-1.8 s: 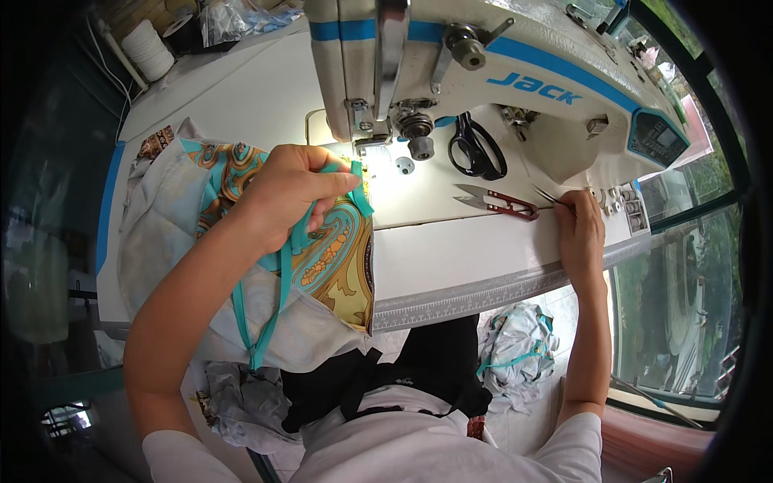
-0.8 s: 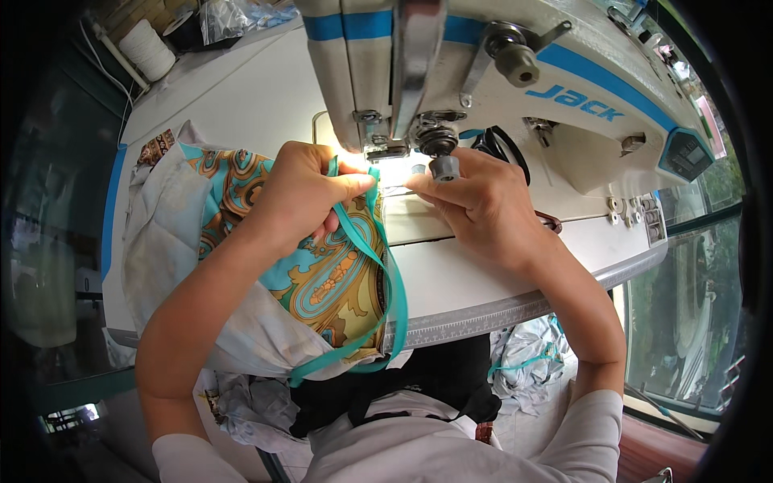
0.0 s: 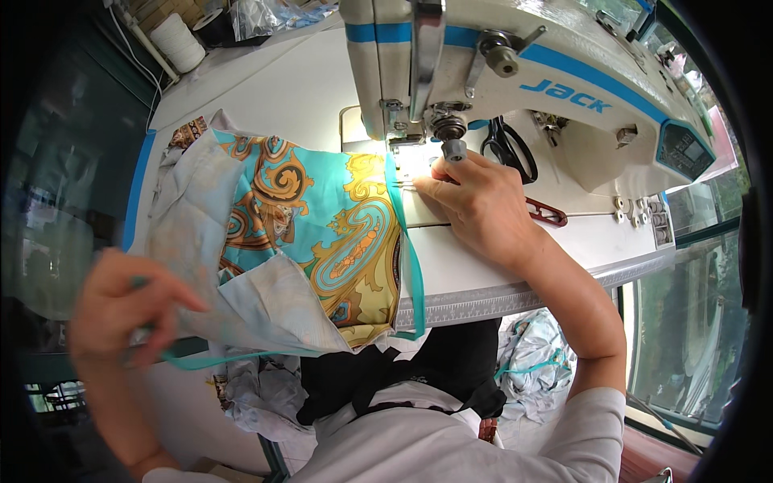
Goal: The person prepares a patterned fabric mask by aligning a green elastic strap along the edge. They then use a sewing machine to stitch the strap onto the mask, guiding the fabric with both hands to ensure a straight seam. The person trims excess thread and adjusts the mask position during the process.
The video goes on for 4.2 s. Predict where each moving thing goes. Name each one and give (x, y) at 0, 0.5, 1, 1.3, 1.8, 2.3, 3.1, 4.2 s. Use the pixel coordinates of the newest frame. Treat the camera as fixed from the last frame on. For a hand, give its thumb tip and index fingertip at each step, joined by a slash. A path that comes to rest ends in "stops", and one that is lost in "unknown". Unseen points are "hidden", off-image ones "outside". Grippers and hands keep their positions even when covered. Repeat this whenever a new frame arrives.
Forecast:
turquoise and gold patterned fabric with pale reverse side: (278, 242) (278, 242) (278, 242) (278, 242) (268, 217) (263, 218) (267, 208) (266, 210)
green elastic strap: (260, 354) (274, 288) (287, 293) (257, 258) (282, 320) (279, 338) (281, 326) (286, 330)
left hand: (153, 251)/(176, 275) (192, 51)/(197, 18) (397, 336)/(391, 323) (298, 322)/(302, 317) (379, 241)/(388, 188) (378, 270)/(385, 200) (385, 264)/(390, 189) (389, 260)/(395, 187)
right hand: (433, 195)/(420, 184) (427, 195)/(414, 183) (433, 199)/(419, 185) (429, 194)/(414, 183) (438, 205)/(421, 190) (437, 195)/(432, 187) (442, 188)/(432, 174) (450, 193)/(454, 186)

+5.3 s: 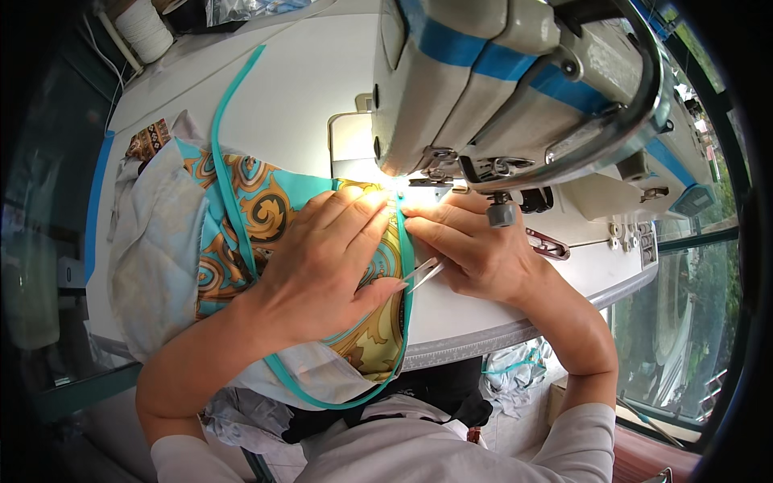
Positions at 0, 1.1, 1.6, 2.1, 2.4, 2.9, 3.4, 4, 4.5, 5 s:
green elastic strap: (280, 371) (281, 369) (281, 368) (281, 368) (281, 367) (282, 367) (288, 369) (317, 384) stops
metal tweezers: (429, 269) (428, 280) (427, 278) (427, 277) (426, 272) (425, 271) (426, 341) (418, 351) (434, 352) (423, 348)
left hand: (386, 284)/(391, 210) (383, 276)/(396, 207) (383, 275)/(399, 209) (384, 277)/(398, 209) (385, 272)/(398, 206) (385, 267)/(400, 202) (374, 280)/(389, 214) (362, 328)/(385, 260) (362, 335)/(392, 284) (363, 336)/(380, 297)
right hand: (434, 245)/(417, 225) (433, 254)/(411, 221) (431, 252)/(415, 224) (432, 252)/(415, 225) (434, 251)/(415, 221) (435, 248)/(419, 224) (439, 304)/(418, 285) (420, 319)/(408, 292) (432, 304)/(426, 285) (425, 313)/(411, 284)

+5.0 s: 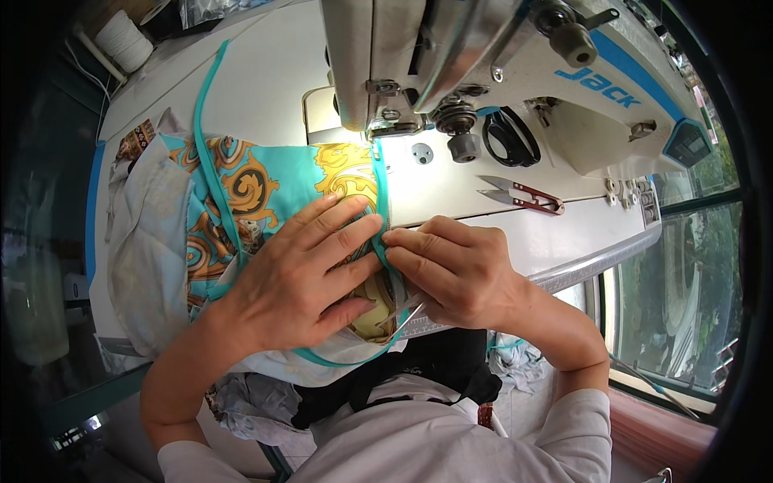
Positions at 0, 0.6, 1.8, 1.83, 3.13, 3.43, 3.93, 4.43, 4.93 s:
green elastic strap: (314, 359) (313, 360) (290, 346) (290, 346) (289, 336) (291, 328) (291, 305) (344, 318) (362, 327)
metal tweezers: (414, 314) (437, 305) (410, 291) (411, 292) (411, 278) (412, 267) (414, 249) (431, 295) (423, 304)
left hand: (353, 307)/(367, 265) (355, 307)/(370, 263) (360, 265)/(381, 200) (360, 265)/(381, 201) (356, 245)/(379, 185) (363, 236)/(377, 182) (361, 216)/(375, 167) (350, 284)/(380, 230) (356, 307)/(380, 261)
right hand: (414, 277)/(396, 246) (429, 257)/(404, 228) (421, 255)/(400, 224) (421, 256)/(399, 224) (418, 239)/(405, 214) (417, 229)/(406, 206) (432, 222)/(405, 191) (437, 260)/(416, 242) (422, 271)/(404, 245)

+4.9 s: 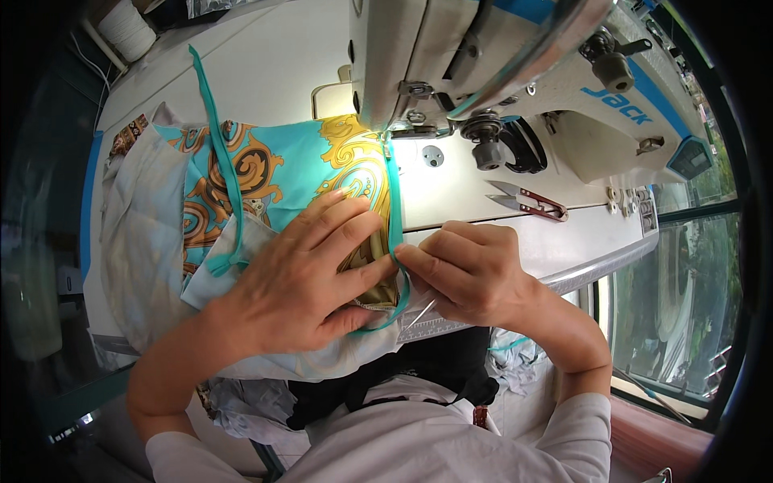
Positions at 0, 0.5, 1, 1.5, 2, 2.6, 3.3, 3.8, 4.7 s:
turquoise and gold patterned fabric with pale reverse side: (248, 242) (245, 242) (246, 238) (246, 236) (245, 233) (242, 228) (239, 231) (243, 235) (259, 270)
green elastic strap: (362, 331) (370, 326) (364, 332) (351, 333) (340, 323) (342, 326) (340, 298) (333, 273) (309, 232)
metal tweezers: (425, 309) (418, 303) (433, 292) (422, 295) (417, 299) (415, 304) (418, 271) (416, 251) (435, 331)
left hand: (356, 310)/(383, 264) (350, 311)/(375, 269) (355, 314)/(379, 269) (364, 289)/(385, 230) (362, 274)/(386, 207) (361, 272)/(386, 207) (365, 241)/(390, 176) (362, 217)/(378, 171) (270, 233)/(294, 185)
right hand: (425, 275)/(408, 249) (424, 275)/(408, 247) (434, 257)/(403, 222) (429, 262)/(413, 232) (430, 265)/(408, 233) (432, 264)/(411, 235) (423, 232)/(415, 215) (420, 212)/(417, 204) (438, 277)/(410, 257)

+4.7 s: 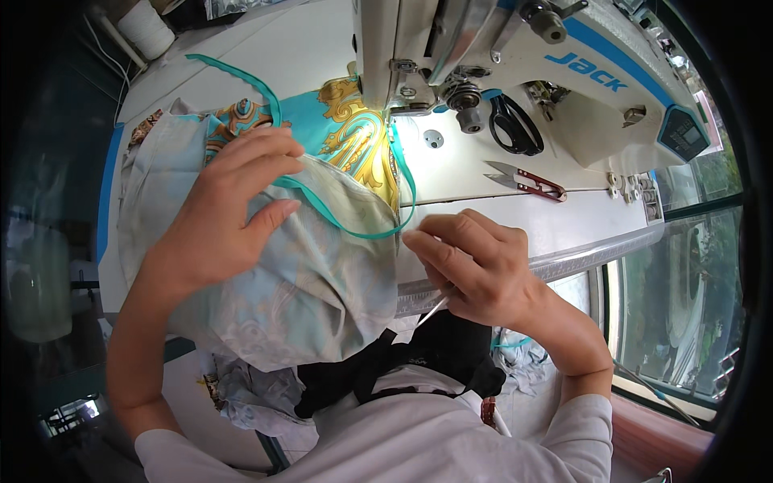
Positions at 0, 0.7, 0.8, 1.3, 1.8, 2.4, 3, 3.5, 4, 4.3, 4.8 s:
turquoise and gold patterned fabric with pale reverse side: (272, 242) (268, 243) (265, 243) (271, 233) (262, 226) (264, 209) (267, 208) (260, 215) (254, 233) (246, 223) (251, 223)
green elastic strap: (320, 208) (341, 229) (331, 231) (307, 255) (325, 207) (332, 217) (338, 209) (329, 206) (324, 241) (374, 262) (369, 268)
metal tweezers: (437, 304) (420, 294) (418, 296) (416, 295) (423, 314) (443, 322) (442, 322) (438, 323) (415, 313) (422, 319) (416, 310)
left hand: (284, 208)/(307, 164) (342, 203)/(339, 181) (316, 208)/(314, 186) (301, 165)/(295, 149) (353, 89)/(347, 82) (335, 103)/(346, 90) (352, 80)/(346, 76) (341, 79)/(352, 78) (205, 191)/(217, 176) (355, 235)/(379, 216) (358, 248)/(371, 232)
right hand: (441, 255)/(413, 230) (432, 267)/(402, 239) (432, 268)/(400, 241) (426, 269)/(408, 242) (432, 275)/(403, 249) (446, 278)/(414, 253) (445, 278)/(413, 254) (441, 280)/(408, 255) (426, 274)/(399, 249) (430, 278)/(409, 254) (424, 278)/(403, 248)

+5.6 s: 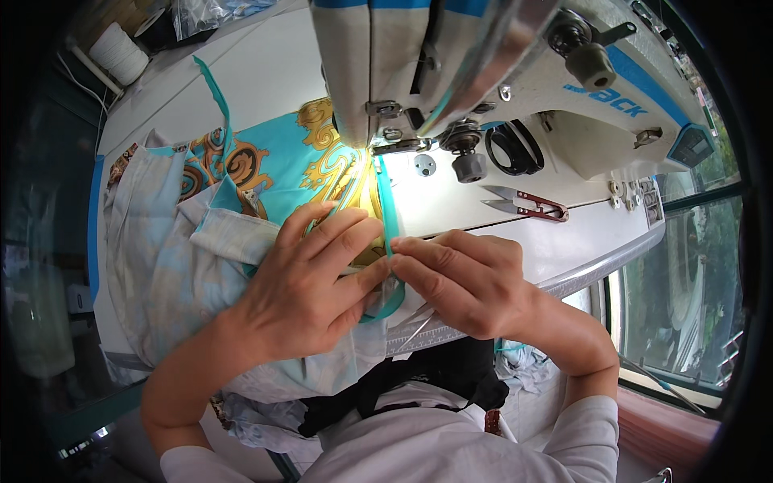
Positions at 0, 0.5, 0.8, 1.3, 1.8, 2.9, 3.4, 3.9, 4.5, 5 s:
turquoise and gold patterned fabric with pale reverse side: (239, 254) (241, 252) (240, 250) (241, 249) (241, 250) (239, 248) (237, 246) (239, 249) (237, 248) (262, 268)
green elastic strap: (380, 314) (382, 312) (383, 321) (383, 323) (372, 322) (367, 322) (369, 317) (369, 300) (367, 279) (350, 255)
metal tweezers: (423, 321) (411, 315) (426, 282) (424, 277) (423, 290) (422, 294) (424, 288) (425, 265) (424, 242) (442, 324)
left hand: (359, 292)/(380, 264) (357, 295)/(375, 268) (355, 298)/(377, 269) (356, 301)/(375, 270) (371, 281)/(387, 218) (360, 281)/(376, 218) (364, 274)/(378, 210) (366, 257)/(377, 196) (363, 225)/(372, 176) (309, 225)/(297, 194)
right hand: (424, 282)/(406, 253) (419, 285)/(396, 255) (435, 249)/(403, 216) (429, 249)/(399, 215) (428, 257)/(401, 217) (435, 260)/(397, 218) (432, 251)/(398, 212) (433, 236)/(391, 194) (438, 215)/(398, 176) (432, 284)/(410, 259)

